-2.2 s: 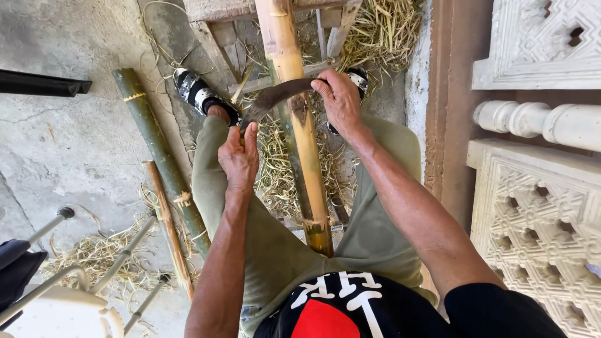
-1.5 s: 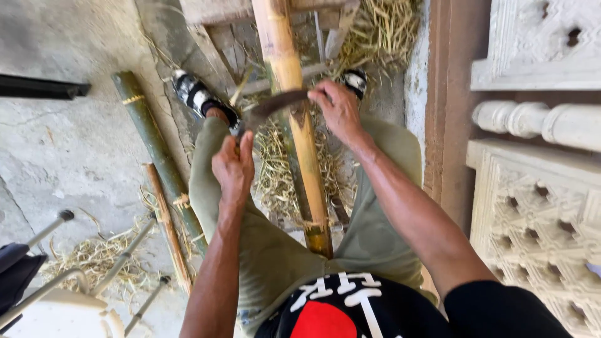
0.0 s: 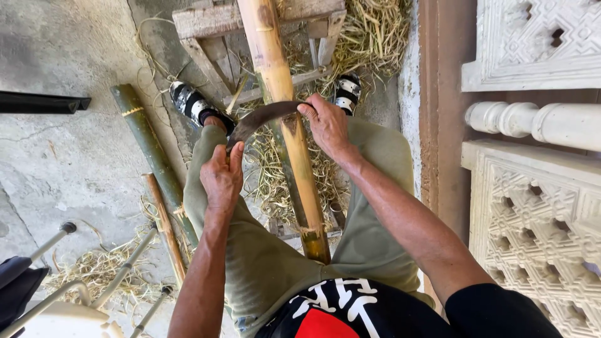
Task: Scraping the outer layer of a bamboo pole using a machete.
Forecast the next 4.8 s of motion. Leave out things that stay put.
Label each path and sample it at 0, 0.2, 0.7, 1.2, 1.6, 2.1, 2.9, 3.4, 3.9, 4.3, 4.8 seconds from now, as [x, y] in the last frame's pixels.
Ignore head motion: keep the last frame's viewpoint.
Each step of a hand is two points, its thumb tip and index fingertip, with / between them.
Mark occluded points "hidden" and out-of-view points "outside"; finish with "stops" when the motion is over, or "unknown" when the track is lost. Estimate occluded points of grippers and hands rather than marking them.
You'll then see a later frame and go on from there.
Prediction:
curved machete with wooden handle: [246, 126] [246, 127] [246, 113] [243, 121] [244, 120] [245, 120] [148, 137] [175, 134] [264, 137] [262, 135] [262, 131]
left hand: [240, 146]/[230, 164] [240, 148]/[229, 166] [241, 133]/[233, 150] [237, 142]/[226, 160] [237, 141]/[230, 157] [239, 139]/[228, 158] [173, 164]/[187, 164] [191, 150]/[193, 132] [267, 143]/[257, 146] [274, 149]/[240, 139] [276, 146]/[240, 138]
right hand: [300, 106]/[308, 109] [299, 108]/[306, 111] [300, 92]/[305, 93] [296, 103]/[303, 104] [298, 102]/[305, 105] [301, 100]/[310, 102] [273, 174]/[270, 153] [289, 141]/[289, 115] [331, 98]/[321, 114] [312, 108]/[311, 119] [315, 104]/[313, 116]

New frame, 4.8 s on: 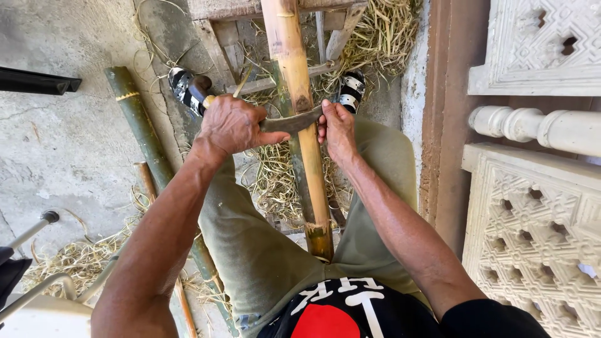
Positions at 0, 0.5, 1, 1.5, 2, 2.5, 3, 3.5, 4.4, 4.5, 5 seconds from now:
curved machete with wooden handle: [271, 125] [273, 120] [270, 116] [252, 81] [210, 103] [265, 106] [265, 107] [259, 113] [220, 124] [223, 125] [287, 145]
left hand: [288, 140]/[250, 130] [284, 135]/[244, 127] [284, 134]/[243, 120] [262, 75]/[246, 96] [201, 116]/[212, 123] [268, 110]/[254, 127] [269, 113]/[251, 123] [263, 122]/[249, 133] [220, 140]/[232, 150] [211, 142]/[237, 148] [299, 150]/[266, 156]
right hand: [325, 101]/[322, 113] [327, 101]/[322, 112] [326, 100]/[324, 114] [334, 90]/[328, 98] [342, 79]/[341, 78] [317, 95]/[320, 96] [317, 96]/[324, 100] [310, 99]/[314, 102] [336, 105]/[339, 100] [319, 115]/[326, 96] [347, 103]/[330, 122]

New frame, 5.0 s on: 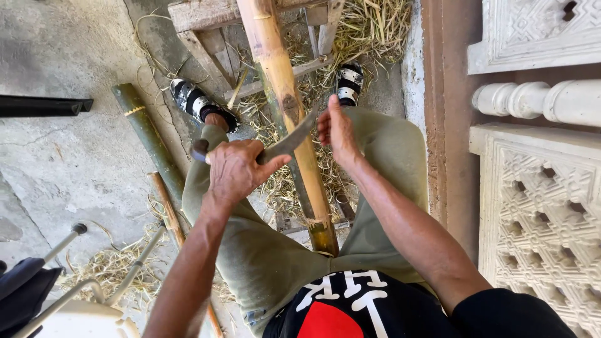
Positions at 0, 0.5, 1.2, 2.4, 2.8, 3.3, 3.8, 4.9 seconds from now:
curved machete with wooden handle: [274, 152] [275, 140] [275, 126] [275, 122] [270, 132] [268, 119] [268, 127] [264, 113]
left hand: [286, 156]/[255, 165] [294, 150]/[260, 142] [291, 141]/[257, 133] [292, 134]/[258, 127] [286, 138]/[252, 132] [286, 137]/[252, 127] [279, 143]/[248, 123] [267, 128]/[271, 144]
right hand: [336, 101]/[322, 122] [325, 99]/[320, 122] [323, 84]/[314, 106] [320, 75]/[317, 101] [317, 89]/[316, 115] [320, 79]/[311, 105] [317, 77]/[308, 91] [300, 58]/[300, 62]

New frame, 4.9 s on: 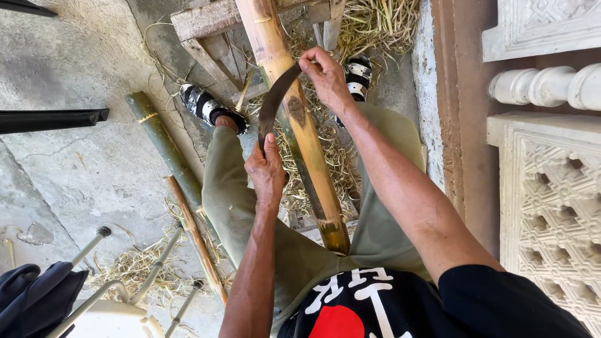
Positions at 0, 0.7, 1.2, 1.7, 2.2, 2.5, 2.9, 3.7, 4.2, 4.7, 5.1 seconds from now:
curved machete with wooden handle: [266, 120] [266, 145] [263, 151] [267, 133] [265, 151] [263, 130] [262, 134] [262, 131] [256, 135] [260, 137] [262, 143]
left hand: [269, 136]/[274, 151] [270, 161]/[275, 170] [268, 168]/[275, 182] [271, 151]/[274, 161] [268, 165]/[275, 181] [264, 146]/[266, 161] [265, 149]/[267, 159] [264, 146]/[265, 161] [260, 153]/[264, 171] [262, 153]/[263, 164] [263, 158]/[263, 170]
right hand: [299, 63]/[299, 66] [302, 90]/[304, 93] [301, 99]/[306, 98] [306, 83]/[310, 85] [305, 100]/[310, 99] [311, 85]/[312, 87] [307, 85]/[311, 87] [305, 85]/[308, 88] [305, 95]/[308, 96] stops

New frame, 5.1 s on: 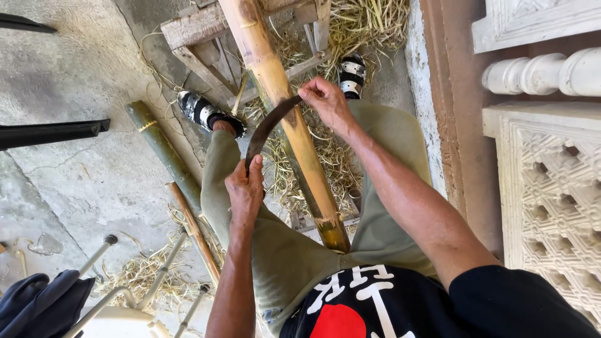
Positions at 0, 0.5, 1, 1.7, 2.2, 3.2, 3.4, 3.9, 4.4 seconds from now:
curved machete with wooden handle: [255, 142] [269, 148] [268, 139] [267, 137] [266, 141] [250, 113] [264, 121] [268, 128] [267, 122]
left hand: [257, 156]/[258, 169] [249, 157]/[261, 135] [280, 153]/[245, 156] [281, 147]/[247, 146] [276, 154]/[241, 149] [253, 131]/[258, 141] [268, 132]/[271, 149] stops
right hand: [300, 93]/[304, 95] [307, 97]/[310, 92] [304, 99]/[306, 107] [307, 92]/[308, 104] [308, 100]/[309, 111] [331, 66]/[328, 77] [302, 78]/[300, 73] [298, 92]/[298, 86] [299, 83]/[296, 80]

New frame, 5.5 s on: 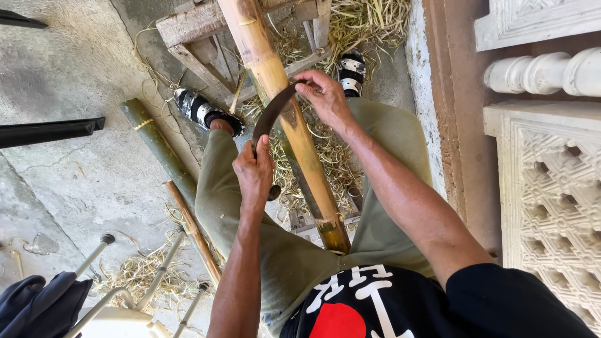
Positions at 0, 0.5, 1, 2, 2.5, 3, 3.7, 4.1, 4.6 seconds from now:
curved machete with wooden handle: [263, 127] [263, 135] [266, 156] [269, 137] [166, 150] [233, 134] [248, 123] [255, 136] [254, 136]
left hand: [265, 141]/[269, 156] [265, 146]/[267, 160] [278, 166]/[264, 150] [283, 151]/[251, 148] [174, 168]/[196, 162] [225, 146]/[240, 154] [254, 132]/[255, 143] [254, 140]/[256, 147] [254, 140]/[254, 148]
right hand: [298, 92]/[296, 87] [296, 97]/[298, 91] [307, 107]/[304, 102] [311, 95]/[311, 107] [270, 118]/[287, 87] [307, 64]/[303, 62] [285, 77]/[287, 77] [287, 88]/[291, 88] [290, 89]/[294, 88]

